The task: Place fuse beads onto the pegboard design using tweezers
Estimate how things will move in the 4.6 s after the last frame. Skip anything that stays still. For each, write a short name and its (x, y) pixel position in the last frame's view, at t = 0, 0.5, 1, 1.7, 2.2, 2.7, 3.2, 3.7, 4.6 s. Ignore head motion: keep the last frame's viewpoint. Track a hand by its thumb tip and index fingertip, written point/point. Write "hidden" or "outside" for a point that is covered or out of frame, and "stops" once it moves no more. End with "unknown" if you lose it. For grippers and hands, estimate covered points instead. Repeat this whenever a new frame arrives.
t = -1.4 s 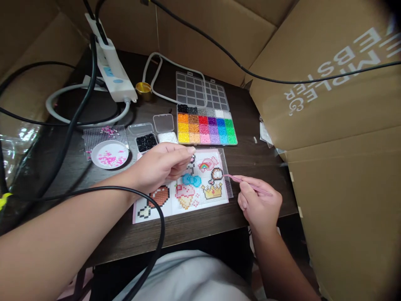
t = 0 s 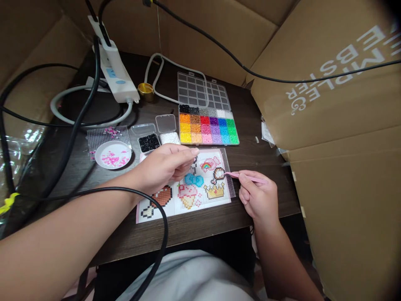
pink tweezers: (249, 177) (252, 177) (231, 180) (232, 176) (233, 175) (257, 177) (249, 184) (248, 185) (214, 115)
left hand: (202, 152)/(178, 169) (203, 153)/(182, 171) (205, 167)/(198, 181) (203, 166)/(199, 179) (204, 164)/(202, 178) (203, 157)/(197, 172) (204, 156)/(195, 171) (203, 156)/(194, 171) (192, 142)/(172, 163)
right hand: (239, 173)/(240, 174) (245, 174)/(244, 174) (220, 181)/(223, 179) (223, 176)/(225, 172) (223, 174)/(224, 170) (250, 175)/(248, 173) (238, 180)/(236, 176) (238, 181)/(235, 177) (204, 108)/(202, 110)

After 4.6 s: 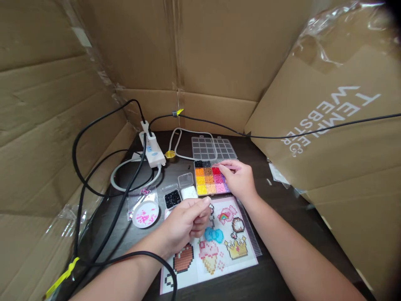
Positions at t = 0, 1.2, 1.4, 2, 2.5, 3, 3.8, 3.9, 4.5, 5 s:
pink tweezers: (227, 168) (223, 172) (223, 173) (255, 174) (272, 230) (270, 230) (270, 230) (271, 230) (233, 163) (224, 168)
right hand: (218, 164)/(217, 165) (214, 170)/(213, 171) (214, 170)/(213, 171) (242, 170)/(238, 170) (262, 227)/(258, 224) (259, 227)/(255, 224) (257, 227)/(252, 224) (258, 227)/(254, 224) (225, 160)/(223, 161) (217, 166)/(215, 167)

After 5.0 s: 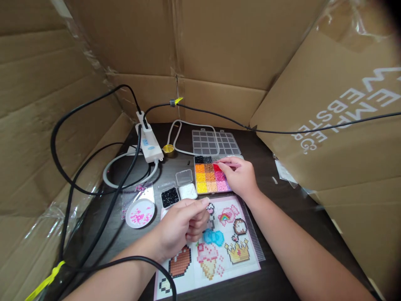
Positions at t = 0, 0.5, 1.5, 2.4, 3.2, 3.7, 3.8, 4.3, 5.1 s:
pink tweezers: (227, 166) (225, 168) (223, 168) (278, 230) (275, 234) stops
left hand: (212, 199)/(190, 220) (211, 200)/(190, 220) (212, 200)/(191, 221) (214, 199)/(191, 217) (215, 200)/(193, 219) (214, 200)/(193, 221) (216, 202)/(196, 222) (218, 205)/(201, 225) (218, 205)/(201, 225)
right hand: (219, 164)/(216, 164) (217, 167)/(216, 167) (216, 167)/(214, 168) (266, 226)/(261, 224) (263, 231)/(258, 229) (266, 229)/(262, 227) (266, 229)/(261, 227) (264, 230)/(259, 229) (263, 230)/(258, 229)

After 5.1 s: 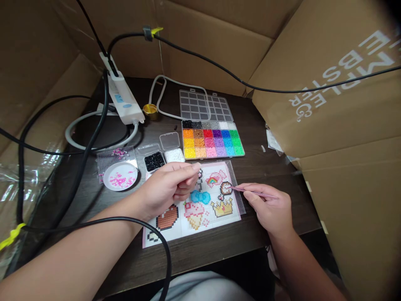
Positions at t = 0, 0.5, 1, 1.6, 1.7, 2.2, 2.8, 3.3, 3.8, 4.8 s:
pink tweezers: (254, 193) (256, 192) (255, 193) (255, 193) (256, 193) (261, 151) (218, 135) stops
right hand: (245, 190)/(240, 189) (246, 190)/(242, 188) (245, 190)/(241, 188) (246, 190)/(241, 189) (246, 189)/(241, 188) (249, 148)/(245, 146) (208, 133)/(206, 132) (208, 133)/(206, 134) (209, 134)/(207, 134) (206, 135)/(204, 135)

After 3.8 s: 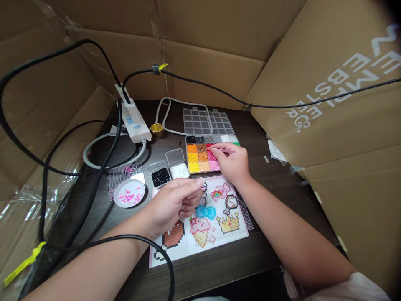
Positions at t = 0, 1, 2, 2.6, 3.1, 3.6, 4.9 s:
pink tweezers: (221, 150) (219, 151) (218, 152) (219, 151) (226, 149) (262, 174) (259, 211)
right hand: (212, 148)/(210, 148) (210, 149)/(208, 149) (210, 149)/(208, 150) (211, 148)/(209, 149) (216, 147)/(213, 146) (246, 169)/(244, 164) (248, 209)/(243, 205)

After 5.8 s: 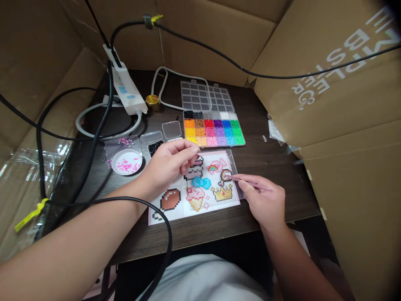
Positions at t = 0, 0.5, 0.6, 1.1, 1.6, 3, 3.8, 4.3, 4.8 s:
pink tweezers: (251, 183) (253, 184) (255, 184) (247, 184) (247, 180) (211, 124) stops
left hand: (201, 150)/(195, 156) (201, 151)/(196, 157) (202, 151)/(196, 157) (200, 145)/(186, 164) (193, 144)/(180, 163) (186, 141)/(175, 163) (188, 142)/(176, 164) stops
right hand: (239, 180)/(235, 177) (241, 180)/(237, 176) (242, 179)/(239, 176) (237, 183)/(231, 180) (241, 179)/(236, 177) (204, 121)/(201, 121) stops

